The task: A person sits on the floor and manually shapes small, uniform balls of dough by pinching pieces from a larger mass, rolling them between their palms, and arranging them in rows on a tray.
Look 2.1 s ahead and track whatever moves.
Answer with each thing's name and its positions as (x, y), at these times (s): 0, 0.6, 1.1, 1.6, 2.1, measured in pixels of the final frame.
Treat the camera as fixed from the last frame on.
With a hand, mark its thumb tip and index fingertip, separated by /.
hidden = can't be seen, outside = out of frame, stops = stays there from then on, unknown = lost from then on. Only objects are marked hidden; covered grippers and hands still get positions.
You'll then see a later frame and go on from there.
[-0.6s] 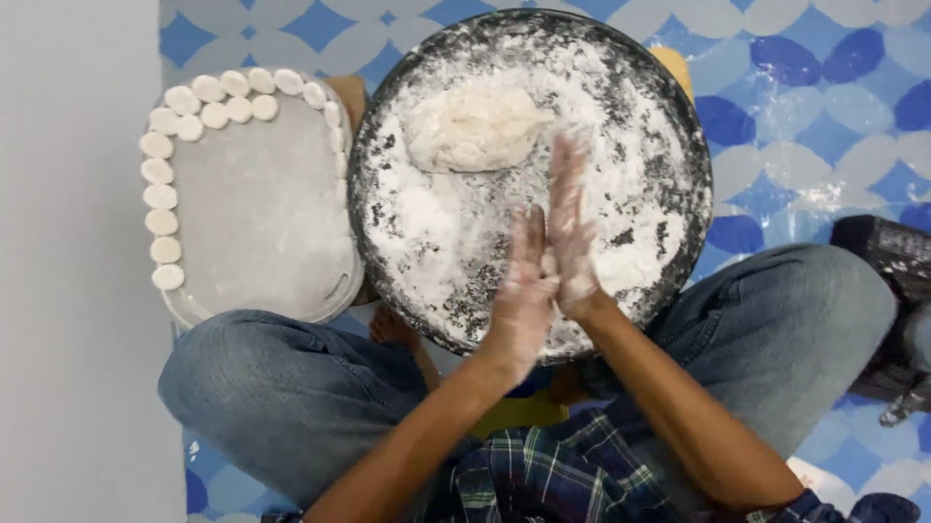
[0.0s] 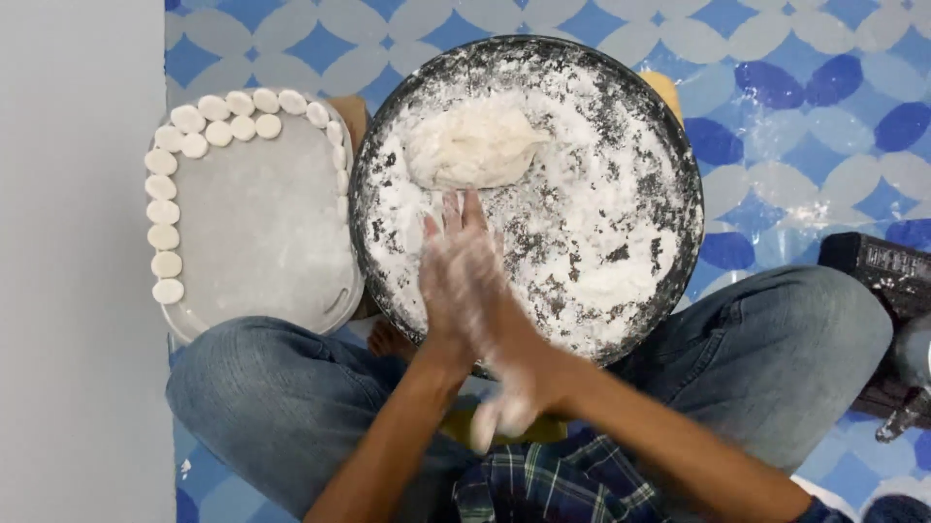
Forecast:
small dough ball: hidden hidden (533, 252) (501, 265) hidden
left hand: (436, 242)/(463, 197) (539, 244)/(516, 203) (520, 255)/(493, 195) (457, 249)/(482, 238) (447, 253)/(457, 200)
right hand: (477, 345)/(498, 230) (544, 223)/(567, 146) (528, 245)/(562, 153) (497, 268)/(514, 181) (497, 378)/(501, 241)

